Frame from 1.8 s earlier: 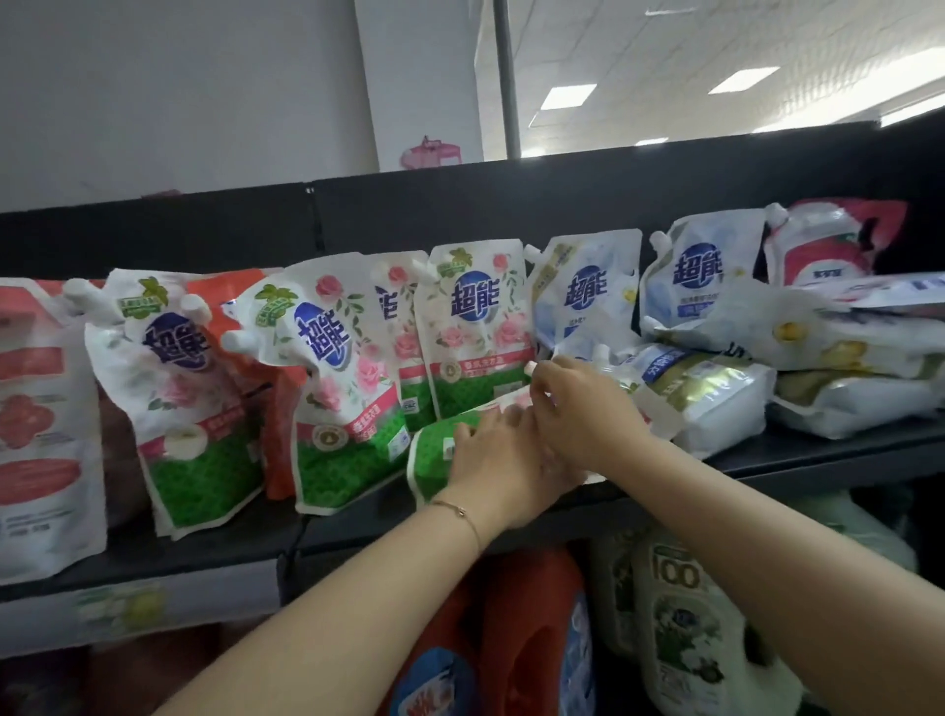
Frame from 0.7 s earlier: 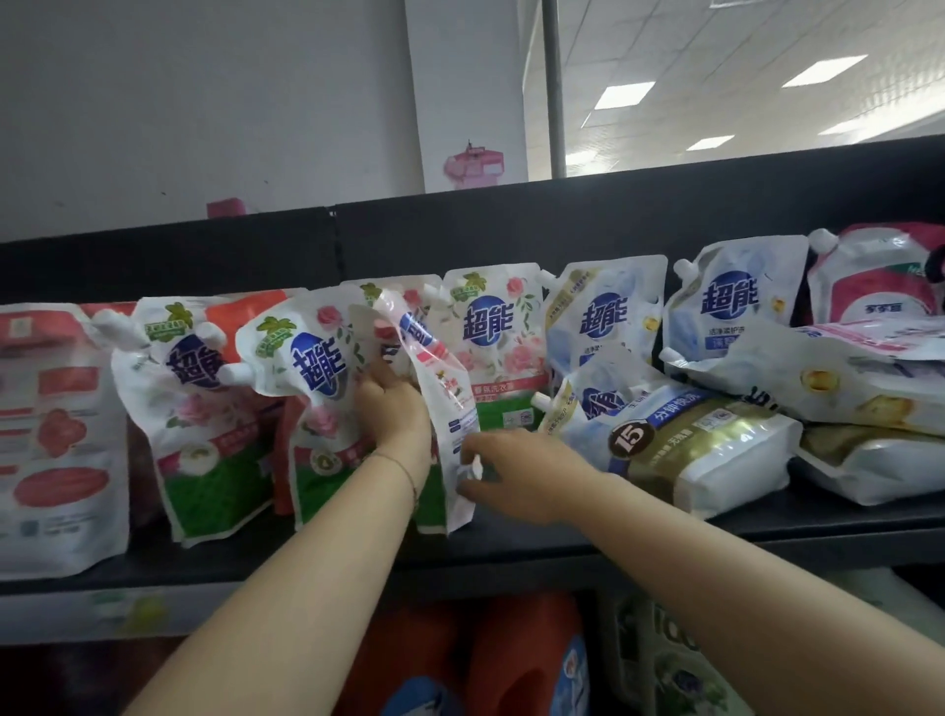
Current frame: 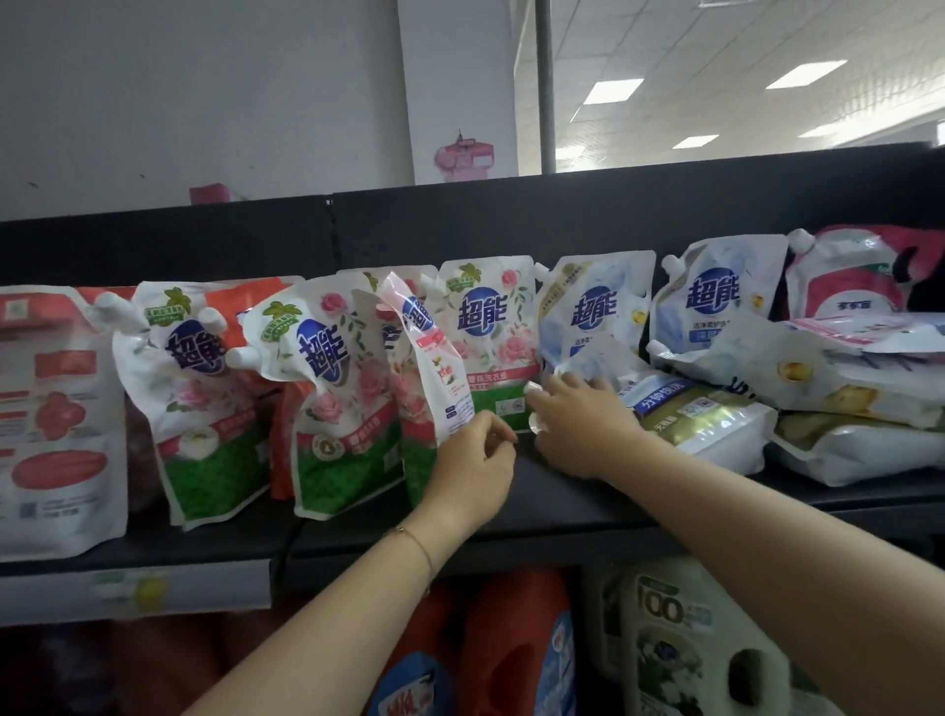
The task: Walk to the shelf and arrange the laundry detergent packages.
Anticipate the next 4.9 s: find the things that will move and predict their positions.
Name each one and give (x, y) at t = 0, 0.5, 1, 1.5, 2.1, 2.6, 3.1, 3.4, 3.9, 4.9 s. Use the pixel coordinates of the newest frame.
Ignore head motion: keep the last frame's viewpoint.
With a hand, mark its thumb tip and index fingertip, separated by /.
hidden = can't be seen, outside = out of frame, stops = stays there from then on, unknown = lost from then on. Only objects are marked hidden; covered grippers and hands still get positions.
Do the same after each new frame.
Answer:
blue and gold detergent pouch: (672, 413) (656, 431) (667, 434) (689, 432) (679, 408) (702, 406) (673, 380) (672, 383) (655, 375) (733, 374)
blue and gold detergent pouch: (842, 443) (842, 443) (842, 443) (842, 443) (842, 443) (842, 443) (842, 443) (842, 443) (842, 443) (807, 424)
left hand: (506, 437)/(515, 441) (569, 429)/(540, 436) (564, 431)/(558, 430) (569, 413)/(566, 411) (590, 401)/(559, 364) (615, 392)/(582, 341) (634, 393)/(591, 317) (646, 453)/(607, 360) (617, 405)/(585, 357) (694, 456)/(695, 432)
right hand: (531, 425)/(525, 389) (587, 420)/(602, 379) (596, 433)/(602, 377) (620, 429)/(617, 379) (606, 405)/(610, 367) (647, 391)/(630, 365) (629, 424)/(634, 367) (636, 462)/(667, 400) (612, 477)/(618, 440) (817, 370)/(823, 383)

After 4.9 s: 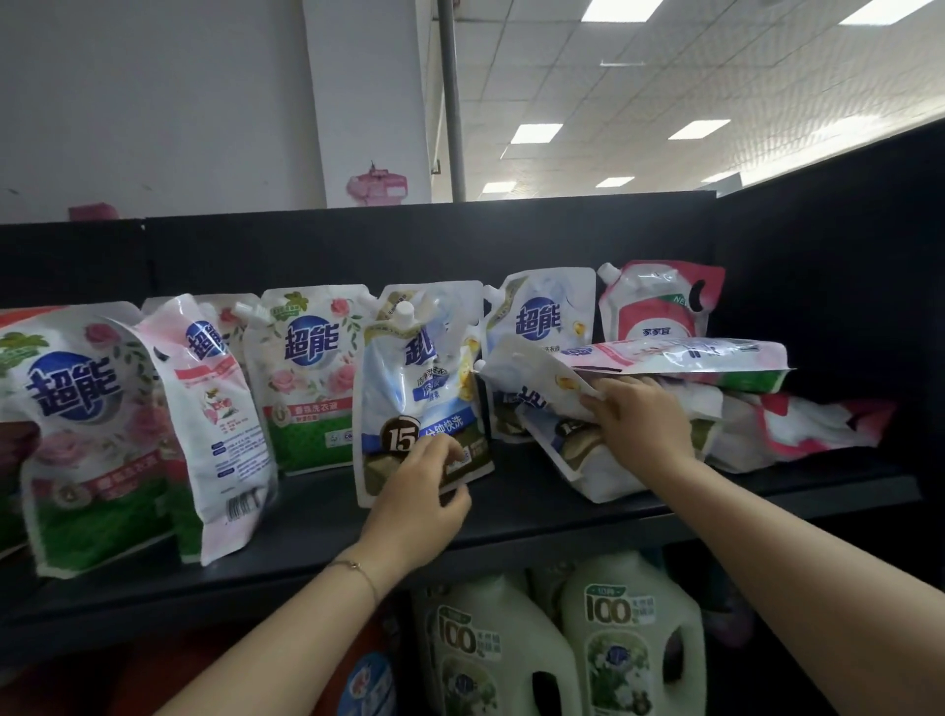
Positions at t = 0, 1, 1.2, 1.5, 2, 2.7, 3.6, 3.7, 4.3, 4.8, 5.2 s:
blue and gold detergent pouch: (419, 402) (396, 407) stops
blue and gold detergent pouch: (591, 443) (567, 395) (568, 372) (533, 393) (543, 379) (512, 400) (476, 404) (476, 402) (466, 402) stops
blue and gold detergent pouch: (691, 410) (691, 410) (691, 410) (691, 410) (608, 412) (574, 408) (537, 404) (538, 406) (537, 397) (533, 389) (549, 399)
green and pink floral detergent pouch: (687, 360) (687, 360) (687, 360) (687, 360) (687, 360) (687, 360) (687, 360) (687, 360) (679, 377) (622, 304) (661, 349)
left hand: (470, 481)/(467, 457) (524, 411)/(507, 420) (511, 358)/(530, 379) (496, 365)/(499, 384) (577, 377)/(567, 393) (555, 436)/(510, 389) (524, 440)/(452, 369) (515, 435)/(459, 376) (587, 456)/(546, 396) (595, 412)/(507, 398) (581, 427)/(521, 388)
right hand: (588, 393)/(599, 404) (597, 349)/(614, 382) (614, 337)/(639, 374) (584, 360)/(591, 389) (609, 410)/(594, 398) (571, 441)/(598, 388) (546, 442)/(561, 419) (580, 430)/(597, 442) (666, 397)/(641, 359) (684, 307)/(664, 260) (707, 359)/(708, 315)

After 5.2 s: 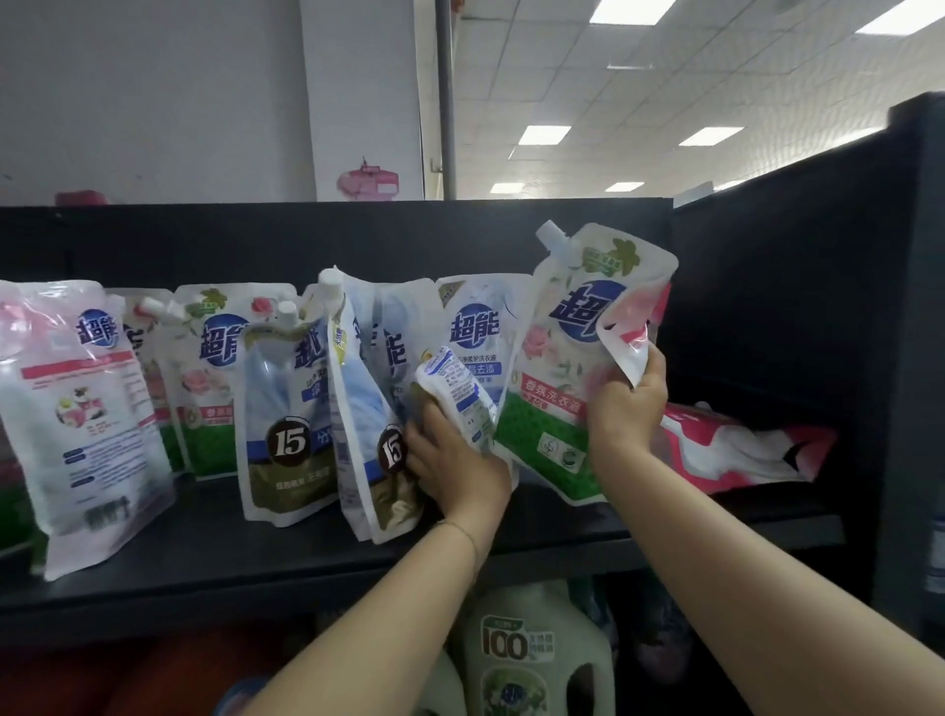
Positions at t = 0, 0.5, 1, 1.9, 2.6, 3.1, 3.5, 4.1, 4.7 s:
blue and gold detergent pouch: (465, 413) (479, 402) (488, 395) stops
green and pink floral detergent pouch: (580, 366) (577, 385) (569, 384) (573, 383) (608, 379) stops
red and white detergent pouch: (723, 450) (723, 450) (723, 450) (723, 450) (747, 473) (698, 445) (712, 427) (725, 419) (691, 372)
left hand: (489, 447)/(429, 401) (504, 450)/(451, 393) (543, 448)/(467, 385) (549, 480)/(551, 477) (681, 423)/(674, 411) (763, 478)/(736, 410) (721, 412)/(701, 392) (709, 401)/(679, 389) (665, 392)/(638, 378)
right hand: (618, 380)/(623, 333) (595, 396)/(607, 341) (533, 462)/(578, 372) (549, 469)/(581, 407) (694, 415)/(691, 428) (772, 420)/(759, 422) (764, 413)/(779, 435) (707, 375)/(677, 402) (646, 379)/(655, 360)

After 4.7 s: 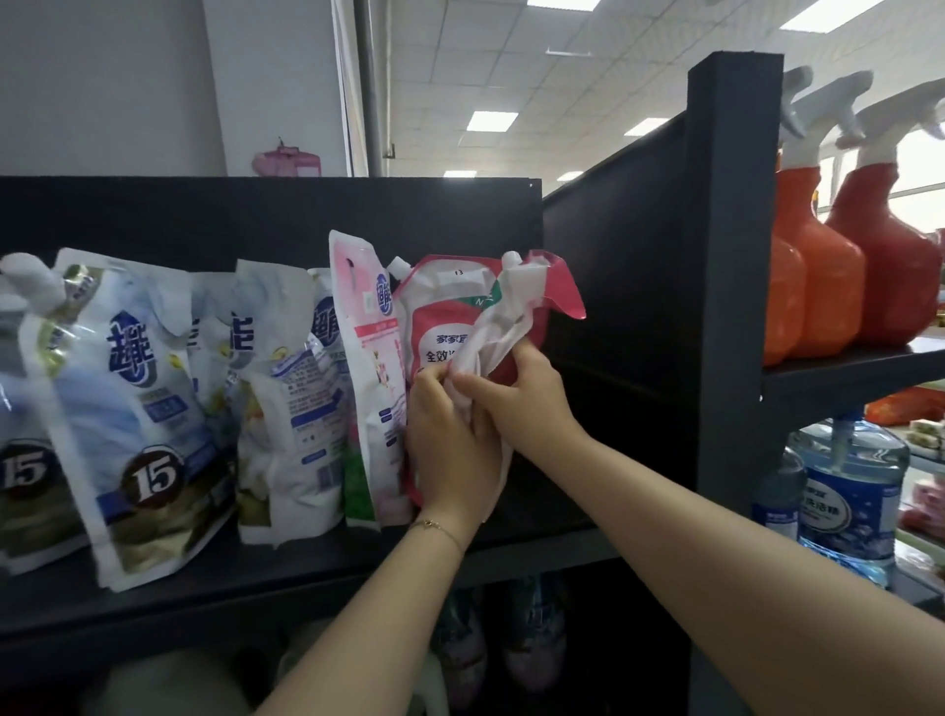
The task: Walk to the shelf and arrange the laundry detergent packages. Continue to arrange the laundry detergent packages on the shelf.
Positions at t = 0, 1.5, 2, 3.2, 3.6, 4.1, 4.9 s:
green and pink floral detergent pouch: (372, 384) (374, 396) (346, 405) hidden hidden hidden hidden
red and white detergent pouch: (487, 369) (462, 377) (445, 397) hidden hidden hidden hidden
left hand: (481, 391)/(455, 376) (410, 523)/(385, 491) outside/(148, 657) unknown
right hand: (456, 377)/(477, 355) (419, 501)/(438, 419) (156, 714)/(156, 657) unknown

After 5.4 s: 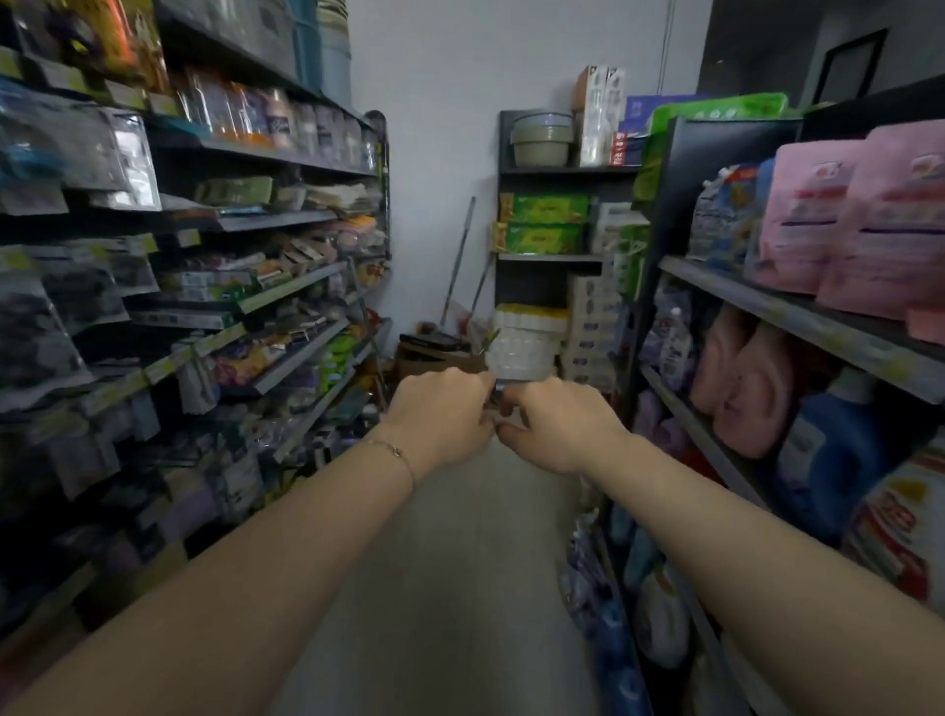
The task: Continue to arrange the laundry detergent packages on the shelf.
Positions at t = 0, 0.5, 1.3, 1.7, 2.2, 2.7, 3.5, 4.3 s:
left hand: (495, 407)/(488, 396) (439, 320)/(440, 313) (485, 305)/(483, 301) (514, 281)/(512, 278) (555, 276)/(553, 274) (603, 265)/(606, 262) (667, 246)/(674, 243) (687, 224)/(691, 232)
right hand: (491, 416)/(496, 402) (443, 321)/(449, 320) (490, 299)/(496, 301) (520, 275)/(526, 276) (560, 271)/(566, 273) (610, 255)/(618, 259) (678, 238)/(686, 241) (683, 248)/(700, 236)

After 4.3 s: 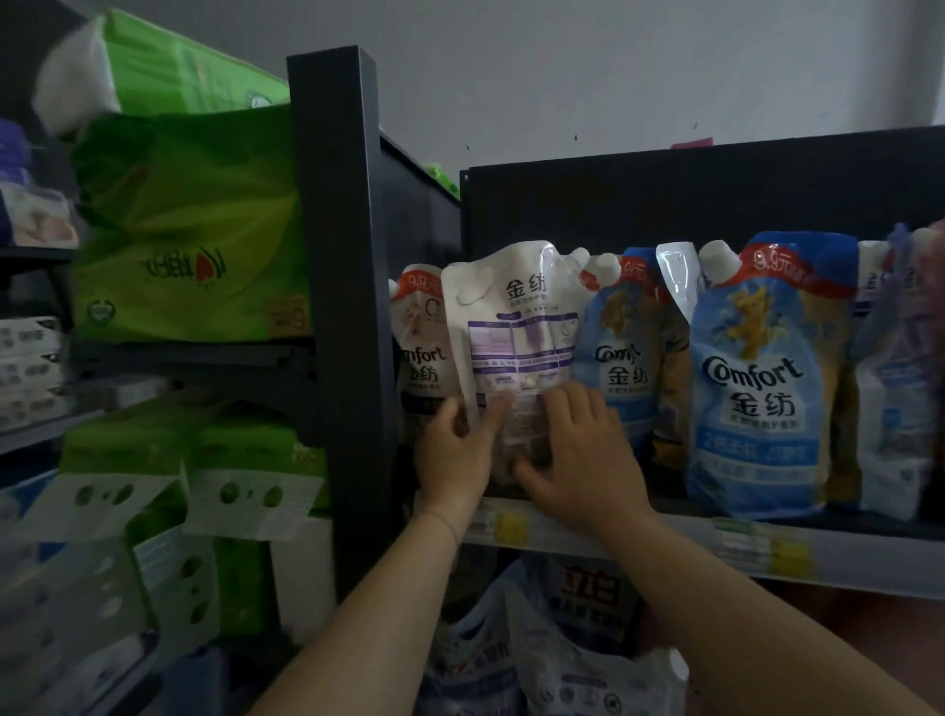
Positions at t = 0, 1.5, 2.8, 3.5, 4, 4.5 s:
white and yellow Comfort softener pouch: (520, 354) (571, 370) (488, 394) stops
light blue Comfort softener pouch: hidden (519, 344) (547, 324) (562, 329) (639, 351) (604, 334)
left hand: (513, 389)/(500, 406) (500, 387)/(480, 373) (468, 371)/(454, 371) (469, 362)/(463, 373) (466, 371)/(460, 378) (470, 371)/(456, 374)
right hand: (515, 456)/(541, 413) (561, 397)/(608, 362) (512, 357)/(503, 360) (517, 378)/(508, 354) (587, 372)/(594, 366) (476, 374)/(485, 376)

